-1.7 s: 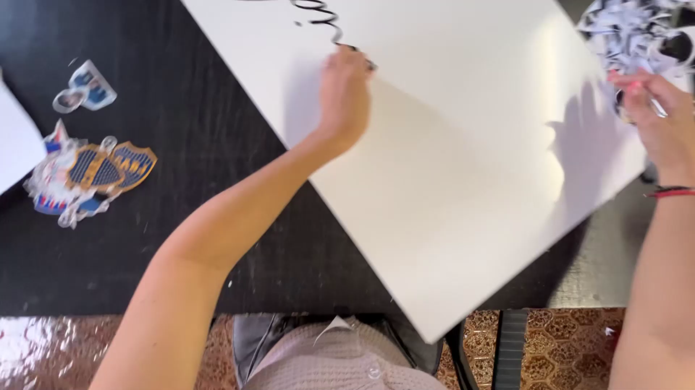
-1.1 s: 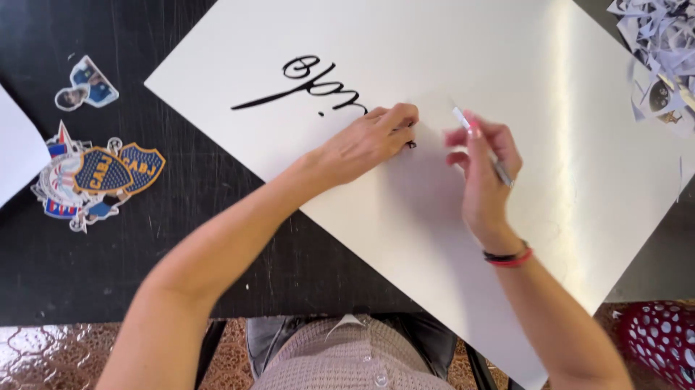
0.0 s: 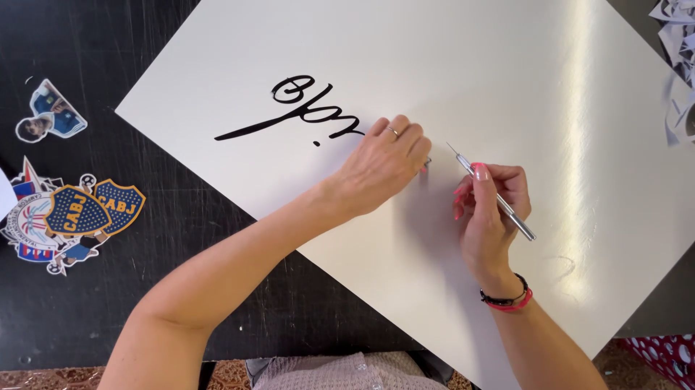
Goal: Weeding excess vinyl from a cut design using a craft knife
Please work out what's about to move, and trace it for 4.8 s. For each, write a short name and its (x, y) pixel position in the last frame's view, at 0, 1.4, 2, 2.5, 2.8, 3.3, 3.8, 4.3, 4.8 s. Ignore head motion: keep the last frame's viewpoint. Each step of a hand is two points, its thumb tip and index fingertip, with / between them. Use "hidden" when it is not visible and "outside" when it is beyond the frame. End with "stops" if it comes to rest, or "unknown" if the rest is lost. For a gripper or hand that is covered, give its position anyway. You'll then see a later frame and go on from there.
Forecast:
silver craft knife: (492, 194) (441, 233) (422, 236) (421, 232) (422, 229) (444, 234) (456, 233) (451, 233) (442, 201)
crumpled wad of black vinyl scraps: (427, 161) (404, 177) (390, 161) (403, 187) (407, 181) (430, 177) (401, 148) (313, 134) (362, 126)
left hand: (420, 151)/(412, 154) (389, 174)/(407, 170) (394, 163)/(409, 147) (399, 185)/(415, 177) (399, 175)/(411, 173) (418, 154)/(423, 169) (375, 146)/(398, 147) (301, 148)/(324, 134) (362, 138)/(373, 95)
right hand: (484, 167)/(478, 171) (431, 211)/(430, 207) (427, 232)/(420, 221) (418, 216)/(415, 210) (418, 214)/(416, 210) (436, 212)/(437, 218) (452, 216)/(452, 214) (446, 217)/(449, 215) (442, 190)/(434, 193)

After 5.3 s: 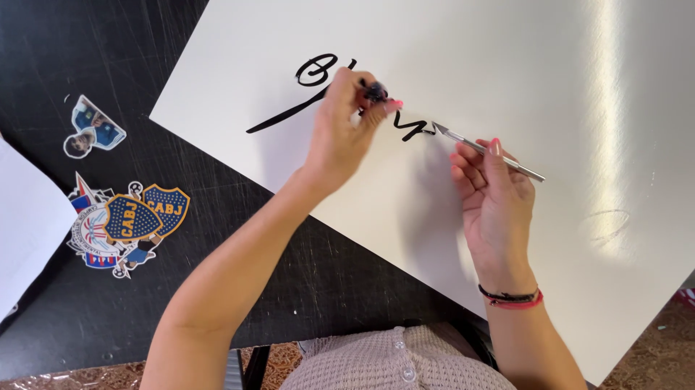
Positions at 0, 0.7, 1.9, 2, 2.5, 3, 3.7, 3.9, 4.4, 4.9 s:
silver craft knife: (490, 152) (367, 108) (386, 13) (391, 11) stops
crumpled wad of black vinyl scraps: (375, 92) (225, 82) (274, 28) (276, 29) (291, 36) (308, 44) (317, 38) (300, 29) (296, 23) (300, 32)
left hand: (396, 103)/(375, 96) (233, 99)/(245, 99) (294, 33)/(288, 27) (293, 31)/(291, 26) (312, 46)/(304, 34) (329, 52)/(316, 30) (344, 46)/(329, 43) (321, 33)/(317, 27) (320, 26)/(311, 22) (324, 40)/(315, 24)
right hand: (497, 142)/(477, 144) (359, 106)/(373, 115) outside/(377, 25) outside/(380, 23) outside/(381, 25) outside/(379, 26) outside/(375, 24) stops

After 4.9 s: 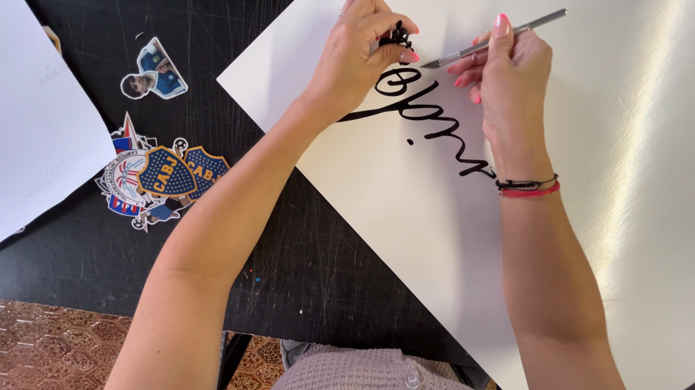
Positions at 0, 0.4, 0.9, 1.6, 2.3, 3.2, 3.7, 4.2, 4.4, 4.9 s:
crumpled wad of black vinyl scraps: (396, 37) (414, 59) (397, 37) (398, 43) (408, 55) (368, 14) (411, 54) (418, 56) (415, 60) (407, 64)
left hand: (417, 52)/(415, 33) (433, 79)/(425, 52) (418, 52)/(417, 40) (415, 58)/(418, 39) (431, 75)/(420, 49) (375, 19)/(392, 17) (427, 73)/(419, 49) (430, 71)/(422, 52) (430, 74)/(423, 60) (426, 86)/(422, 62)

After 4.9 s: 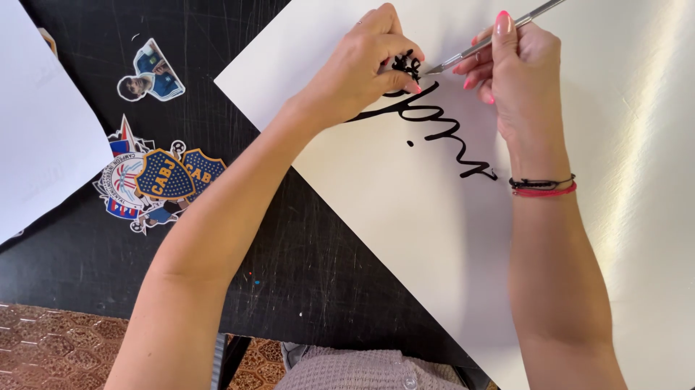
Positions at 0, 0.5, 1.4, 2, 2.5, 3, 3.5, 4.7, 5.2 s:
silver craft knife: (496, 36) (492, 39) (528, 25) (519, 24) (477, 100) (333, 185) (328, 182) stops
crumpled wad of black vinyl scraps: (406, 65) (412, 65) (402, 59) (355, 13) (346, 27) (308, 57) (266, 90) (287, 141) (283, 136)
left hand: (426, 88)/(422, 63) (428, 79)/(416, 69) (374, 70)/(398, 73) outside/(370, 16) (361, 26)/(378, 34) (269, 57)/(264, 86) (279, 91)/(284, 92) (296, 137)/(311, 129) (294, 128)/(315, 116)
right hand: (502, 16)/(478, 47) (495, 21)/(470, 53) (556, 1)/(516, 33) (525, 3)/(499, 30) (465, 98)/(463, 90) (340, 189)/(336, 193) (334, 183)/(343, 207) stops

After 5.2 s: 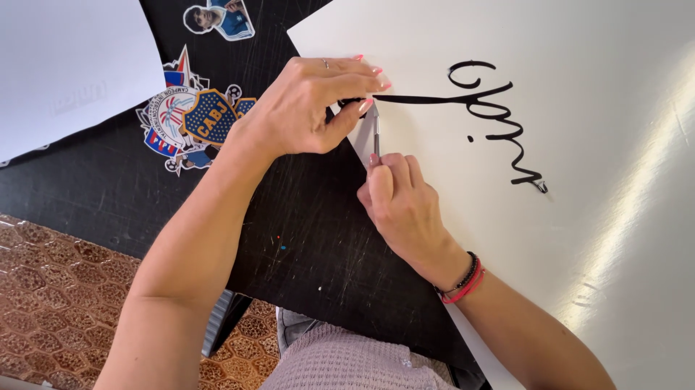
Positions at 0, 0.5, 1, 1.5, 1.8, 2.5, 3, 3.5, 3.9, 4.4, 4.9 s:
silver craft knife: (377, 158) (379, 159) (378, 155) (382, 150) (378, 156) (377, 155) (377, 156) (383, 153) (381, 152) (388, 156) (439, 145)
crumpled wad of black vinyl scraps: (347, 103) (344, 94) (345, 112) (337, 103) (340, 104) (340, 102) (347, 116) (345, 104) (346, 115) (351, 118) (364, 93)
left hand: (361, 97)/(386, 90) (354, 89)/(386, 63) (355, 109)/(379, 102) (358, 96)/(386, 81) (353, 101)/(380, 94) (352, 98)/(379, 91) (358, 109)/(379, 100) (365, 104)/(356, 112) (365, 109)/(352, 120) (375, 110)/(361, 120) (377, 100)/(380, 79)
right hand: (381, 163)/(385, 193) (384, 164)/(389, 198) (380, 156)/(381, 184) (386, 157)/(389, 191) (381, 161)/(388, 191) (380, 157)/(386, 189) (381, 156)/(384, 185) (381, 165)/(386, 189) (383, 160)/(384, 181) (394, 174)/(379, 162) (442, 158)/(439, 150)

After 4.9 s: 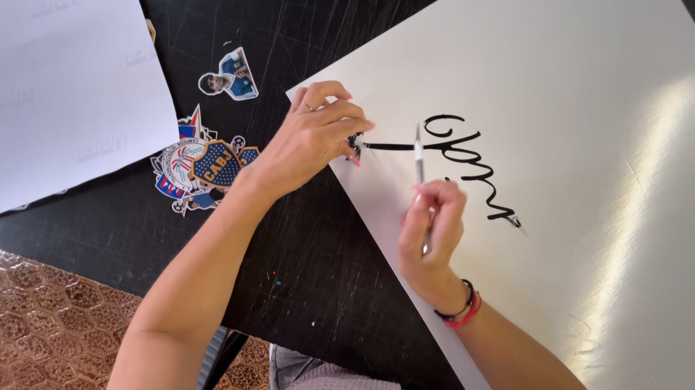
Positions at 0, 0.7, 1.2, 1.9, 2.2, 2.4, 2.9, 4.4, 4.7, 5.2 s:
silver craft knife: (421, 186) (434, 177) (459, 162) (448, 135) (500, 118) (519, 115) outside (479, 132) (463, 131) (532, 135)
crumpled wad of black vinyl scraps: (354, 143) (399, 136) (408, 128) (417, 121) (419, 138) (418, 143) (425, 134) (432, 105) (434, 105) (419, 99)
long tapered black vinyl strip: (397, 146) (397, 146) (397, 146) (430, 142) (455, 135) (463, 137) outside hidden hidden hidden
left hand: (366, 149)/(368, 132) (398, 120)/(395, 134) (408, 117)/(415, 132) (426, 143)/(429, 113) (431, 147)/(429, 132) (430, 149)/(428, 135) (430, 154)/(441, 131) (435, 107)/(437, 116) (436, 109)/(443, 107) (425, 111)/(433, 83)
right hand: (424, 198)/(421, 191) (435, 178)/(438, 167) (437, 162)/(440, 154) (430, 145)/(428, 147) (477, 121)/(476, 126) (495, 115)/(494, 124) outside (449, 139)/(461, 155) (429, 142)/(449, 151) (526, 135)/(512, 126)

